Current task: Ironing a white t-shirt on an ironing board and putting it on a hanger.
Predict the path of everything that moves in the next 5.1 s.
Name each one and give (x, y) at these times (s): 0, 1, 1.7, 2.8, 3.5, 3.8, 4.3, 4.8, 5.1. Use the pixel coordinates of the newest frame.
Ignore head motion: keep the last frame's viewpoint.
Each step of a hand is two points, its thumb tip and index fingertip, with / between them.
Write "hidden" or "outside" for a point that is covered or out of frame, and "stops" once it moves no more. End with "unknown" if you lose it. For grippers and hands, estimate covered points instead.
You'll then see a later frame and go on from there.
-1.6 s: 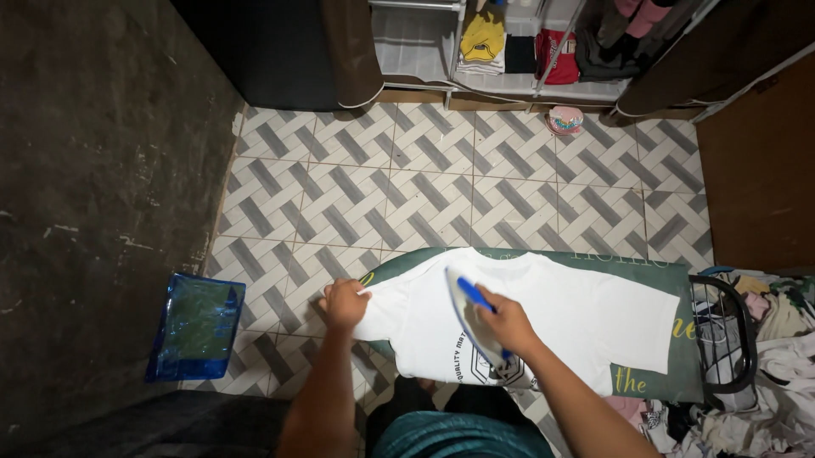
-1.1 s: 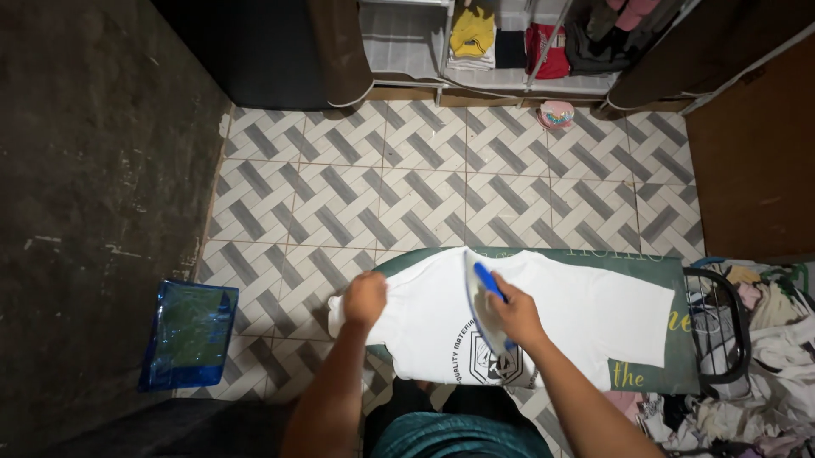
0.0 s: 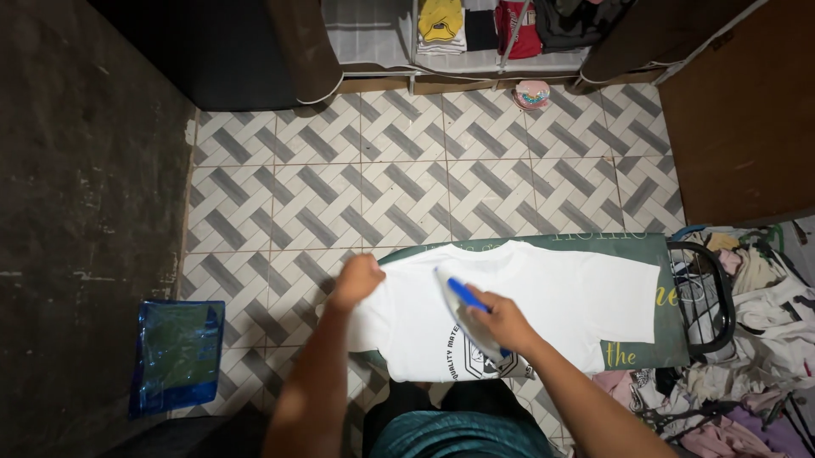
blue and white iron: (472, 312) (446, 304) (490, 303) (548, 325) (641, 300) (687, 312) (673, 300) (706, 313) (706, 313)
white printed t-shirt: (497, 308) (491, 307) (483, 312) (493, 324) (493, 324) (493, 324) (493, 324) (504, 323) (534, 311)
left hand: (382, 274)/(375, 273) (362, 273)/(357, 278) (400, 317)/(408, 306) (444, 339)/(445, 298) (538, 321)/(536, 287) (595, 331)/(592, 295) (599, 321)/(596, 282) (422, 285)/(416, 251) (447, 266)/(439, 250)
right hand: (472, 304)/(468, 291) (442, 302)/(437, 278) (493, 296)/(499, 273) (554, 318)/(565, 295) (656, 298)/(669, 276) (707, 315)/(721, 292) (675, 298)/(685, 278) (584, 297)/(589, 287) (642, 276)/(642, 267)

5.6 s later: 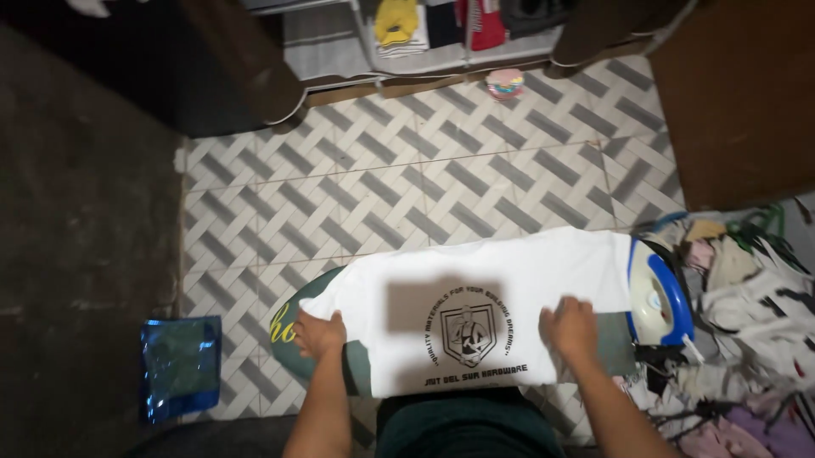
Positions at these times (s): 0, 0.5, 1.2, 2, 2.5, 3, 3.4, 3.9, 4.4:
white printed t-shirt: (469, 312) (461, 315) (440, 327) (415, 324) (416, 323) (434, 317) (442, 320) (449, 313) (455, 316)
left hand: (339, 314)/(297, 310) (300, 312)/(297, 309) (313, 329)/(299, 317) (311, 339)/(259, 315) (319, 342)/(303, 322) (299, 323)/(318, 327) (291, 315)/(297, 309) (314, 362)/(289, 317) (301, 309)/(283, 309)
right hand: (545, 308)/(558, 298) (529, 325)/(531, 322) (312, 309)/(289, 304) (309, 321)/(286, 328) (290, 297)/(273, 288) (338, 353)/(337, 348) (340, 380)/(339, 374) (365, 300)/(361, 262) (358, 363)/(370, 357)

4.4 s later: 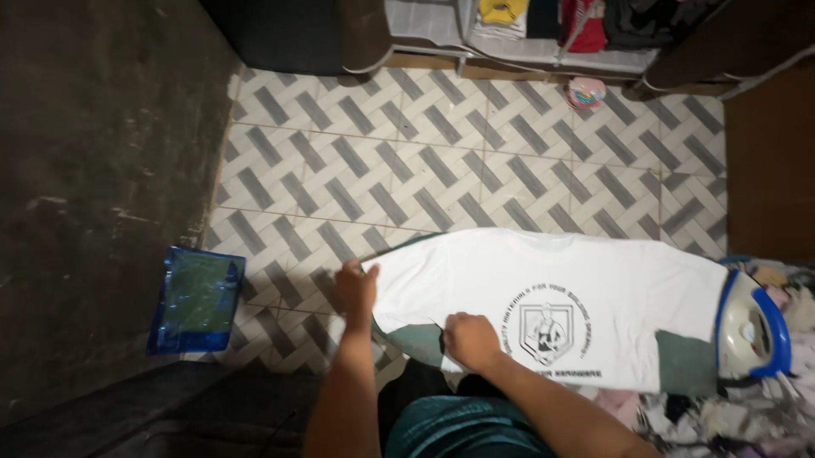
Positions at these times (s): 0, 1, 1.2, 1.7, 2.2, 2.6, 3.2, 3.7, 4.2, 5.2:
white printed t-shirt: (548, 308) (543, 308) (546, 310) (548, 300) (548, 300) (548, 300) (528, 293) (504, 292) (507, 293) (540, 306)
left hand: (377, 268)/(355, 264) (389, 318)/(383, 313) (384, 328)/(383, 320) (429, 317)/(420, 270) (434, 279)/(423, 247) (413, 279)/(392, 252) (473, 317)/(463, 287) (412, 318)/(379, 298) (398, 303)/(386, 289) (591, 338)/(594, 287)
right hand: (441, 334)/(453, 330) (450, 281)/(449, 247) (438, 319)/(442, 295) (450, 340)/(456, 317) (474, 296)/(471, 260) (531, 291)/(547, 261) (616, 318)/(633, 318) (580, 328)/(586, 340) (636, 313)/(626, 315) (656, 320)/(679, 296)

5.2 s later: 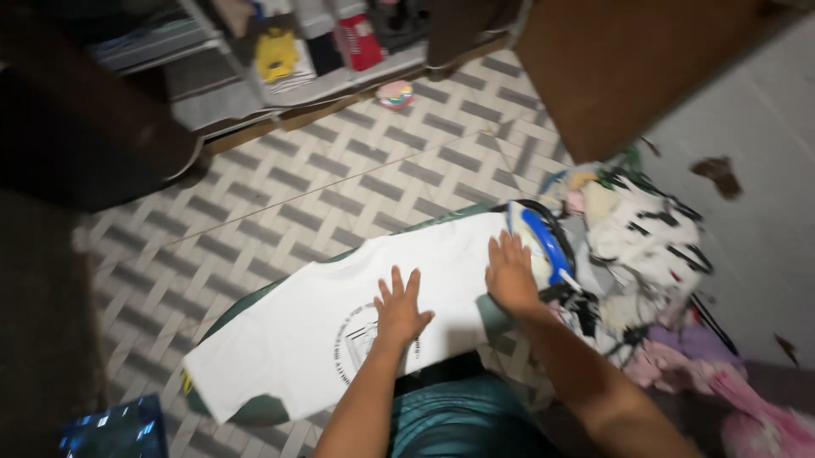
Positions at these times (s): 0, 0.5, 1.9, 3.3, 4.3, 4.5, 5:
blue and white iron: (540, 247) (535, 234) (481, 246) (488, 283) (488, 288) (478, 272) (458, 295)
left hand: (431, 318)/(415, 271) (489, 282)/(482, 233) (423, 332)/(424, 297) (424, 337)/(416, 308) (428, 343)/(415, 305) (428, 345)/(416, 305) (398, 336)/(391, 309)
right hand: (487, 270)/(493, 239) (543, 231)/(548, 215) (481, 246)/(476, 231) (490, 286)/(488, 262) (489, 287)/(484, 263) (479, 268)/(476, 253) (462, 294)/(464, 276)

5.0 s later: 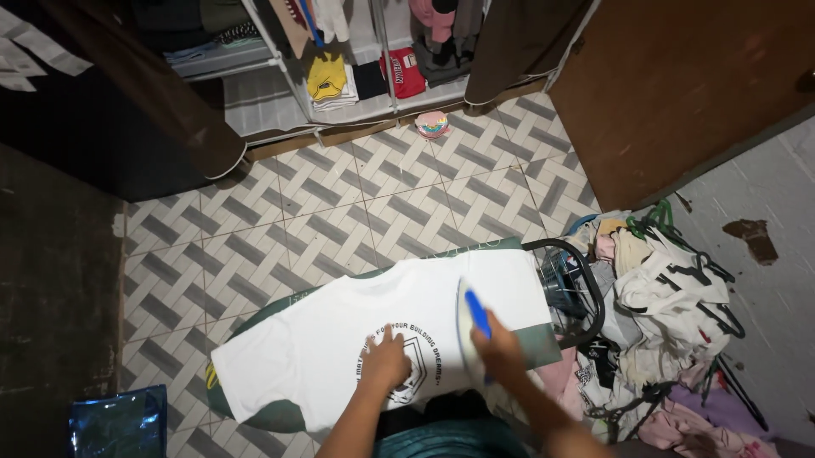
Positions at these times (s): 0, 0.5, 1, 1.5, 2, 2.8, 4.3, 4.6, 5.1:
blue and white iron: (475, 329) (466, 298) (468, 282) (469, 305) (459, 319) (423, 276) (422, 356) (376, 304) (395, 312)
left hand: (408, 362)/(404, 334) (402, 365)/(401, 332) (402, 372)/(402, 334) (402, 371)/(403, 334) (396, 369)/(394, 337) (360, 380)/(357, 337) (343, 372)/(332, 336) (311, 379)/(305, 348) (311, 385)/(305, 345)
right hand: (477, 329)/(480, 311) (463, 297)/(466, 285) (472, 278)/(472, 270) (472, 303)/(476, 290) (458, 321)/(463, 301) (424, 269)/(426, 260) (422, 351)/(426, 325) (377, 302)/(384, 281) (395, 307)/(400, 288)

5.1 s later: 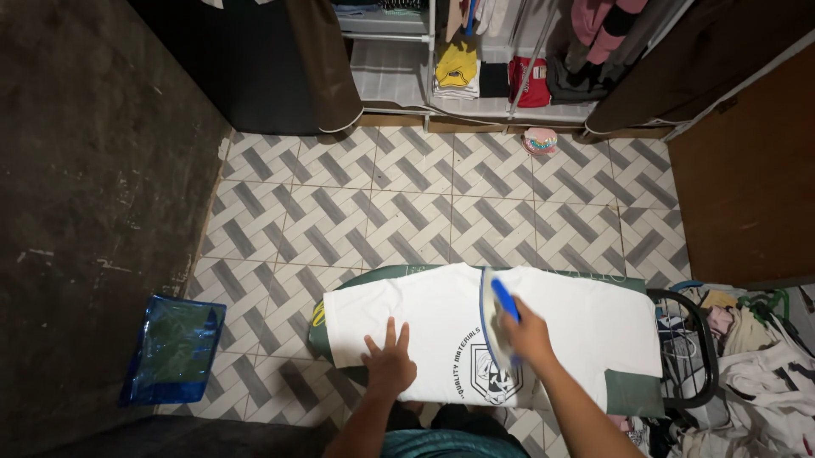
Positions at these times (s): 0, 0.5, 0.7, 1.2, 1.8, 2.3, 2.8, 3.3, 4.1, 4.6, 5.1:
blue and white iron: (500, 318) (476, 324) (467, 296) (456, 295) (445, 305) (452, 354) (446, 353) (447, 337) (450, 352) (453, 370) (451, 402)
white printed t-shirt: (497, 336) (497, 336) (497, 336) (497, 336) (497, 336) (497, 336) (502, 348) (523, 343) (518, 342) (518, 341) (510, 342)
left hand: (406, 365)/(403, 324) (412, 368)/(410, 328) (407, 366)/(409, 329) (403, 369)/(407, 326) (405, 366)/(403, 335) (402, 363)/(403, 332) (353, 353)/(327, 342) (369, 333)/(370, 336) (374, 340)/(372, 330) (385, 380)/(374, 352) (366, 343)/(364, 345)
right hand: (504, 314)/(508, 296) (475, 321)/(484, 301) (469, 292)/(476, 273) (458, 288)/(464, 272) (446, 299)/(450, 286) (452, 352)/(461, 326) (445, 352)/(452, 328) (448, 330)/(456, 310) (456, 352)/(463, 327) (451, 372)/(463, 348) (449, 402)/(460, 373)

